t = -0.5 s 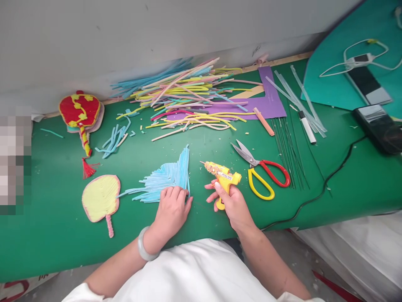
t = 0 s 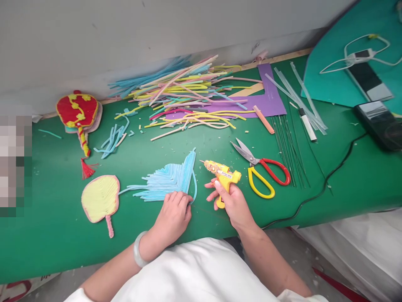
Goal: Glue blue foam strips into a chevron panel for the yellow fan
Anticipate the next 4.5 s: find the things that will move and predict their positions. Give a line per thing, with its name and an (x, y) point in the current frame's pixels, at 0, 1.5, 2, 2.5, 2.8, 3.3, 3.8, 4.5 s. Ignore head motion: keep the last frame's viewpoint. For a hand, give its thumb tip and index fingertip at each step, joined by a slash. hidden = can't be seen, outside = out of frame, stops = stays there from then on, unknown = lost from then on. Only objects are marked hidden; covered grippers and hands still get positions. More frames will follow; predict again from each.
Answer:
yellow hot glue gun: (223, 176) (223, 177) (221, 175) (218, 168) (217, 169) (216, 169) (216, 172) (216, 175)
bent light blue strip: (194, 197) (170, 167) (162, 153) stops
left hand: (187, 203)/(192, 202) (169, 176)/(168, 177) (185, 178)/(197, 168) (187, 176)/(196, 162) stops
right hand: (215, 180)/(212, 182) (219, 181)/(211, 184) (213, 174)/(209, 181) (210, 167)/(206, 176) (209, 168)/(206, 177) (209, 168)/(207, 180) (210, 171)/(207, 183) (209, 176)/(207, 187)

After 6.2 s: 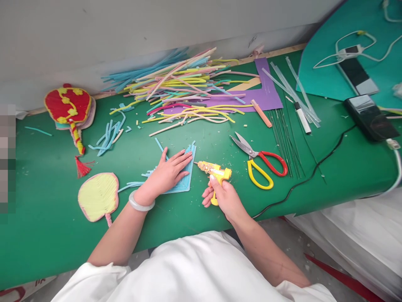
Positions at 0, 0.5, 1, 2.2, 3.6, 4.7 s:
yellow hot glue gun: (216, 174) (216, 175) (218, 171) (217, 171) (227, 169) (216, 166)
right hand: (210, 174)/(209, 186) (210, 176)/(208, 188) (210, 172)/(207, 179) (213, 178)/(216, 176) (226, 170)/(218, 181) (210, 166)/(207, 179)

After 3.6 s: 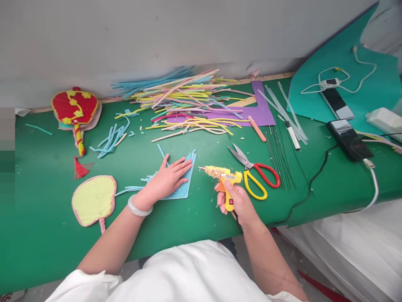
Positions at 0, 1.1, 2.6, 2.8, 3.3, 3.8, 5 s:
yellow hot glue gun: (225, 178) (215, 174) (215, 179) (216, 179) (215, 182) (215, 183) (214, 189)
right hand: (225, 179)/(216, 189) (210, 174)/(206, 186) (210, 178)/(209, 193) (210, 180)/(209, 194) (209, 182)/(208, 196) (209, 183)/(209, 198) (209, 190)/(210, 206)

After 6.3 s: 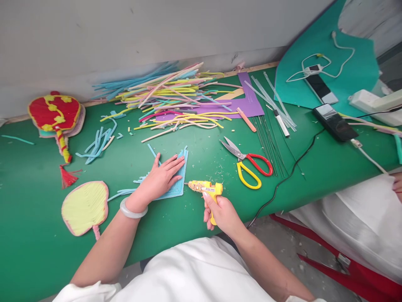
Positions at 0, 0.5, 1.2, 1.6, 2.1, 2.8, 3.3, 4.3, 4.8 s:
yellow hot glue gun: (208, 190) (208, 192) (208, 195) (208, 195) (208, 197) (211, 194) (220, 183) (218, 139) (220, 140)
bent light blue strip: (154, 154) (154, 154) (154, 154) (154, 154) (154, 154) (154, 154) (154, 154) (164, 173) (194, 196)
right hand: (203, 192)/(206, 208) (202, 194)/(206, 210) (202, 198)/(207, 213) (202, 199)/(207, 214) (202, 201)/(208, 216) (206, 197)/(206, 211) (214, 188)/(209, 195) (219, 142)/(222, 146) (191, 181)/(193, 188)

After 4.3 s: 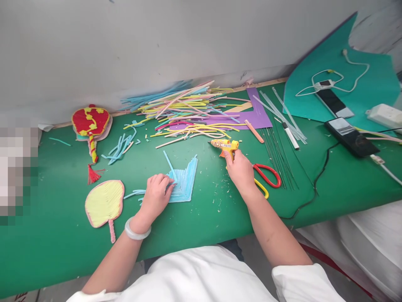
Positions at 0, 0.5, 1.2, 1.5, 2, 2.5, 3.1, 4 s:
bent light blue strip: (174, 176) (200, 200) (196, 202) (193, 201) stops
left hand: (172, 183)/(173, 184) (194, 200)/(196, 205) (182, 208)/(186, 208) (179, 207)/(183, 205) (179, 205)/(182, 203) (179, 204)/(180, 203) (183, 198)/(191, 185) (187, 199)/(192, 186)
right hand: (226, 150)/(230, 155) (199, 186)/(199, 192) (199, 189)/(199, 193) (198, 188)/(198, 192) (201, 188)/(199, 192) (196, 203)/(195, 199) (194, 201)/(194, 198) (203, 180)/(200, 178)

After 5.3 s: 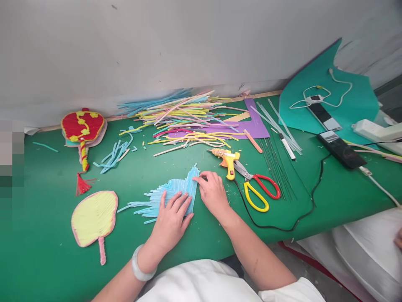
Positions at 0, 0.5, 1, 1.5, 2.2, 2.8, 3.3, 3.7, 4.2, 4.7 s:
long translucent glue stick: hidden hidden hidden hidden hidden hidden hidden hidden (281, 124) (368, 109)
left hand: (190, 212)/(193, 198) (190, 213)/(193, 199) (190, 212)/(193, 199) (189, 196)/(195, 186) (193, 193)/(198, 183) (187, 187)/(192, 180) (158, 194)/(158, 184) (161, 195)/(161, 187) (235, 177)/(227, 173) (230, 173)/(225, 173)
right hand: (202, 183)/(192, 179) (205, 180)/(198, 176) (205, 179)/(199, 175) (203, 179)/(199, 175) (200, 180)/(198, 176) (207, 175)/(202, 173) (296, 130)/(295, 134) (291, 119)/(296, 115) (287, 133)/(292, 129) (299, 141)/(301, 137)

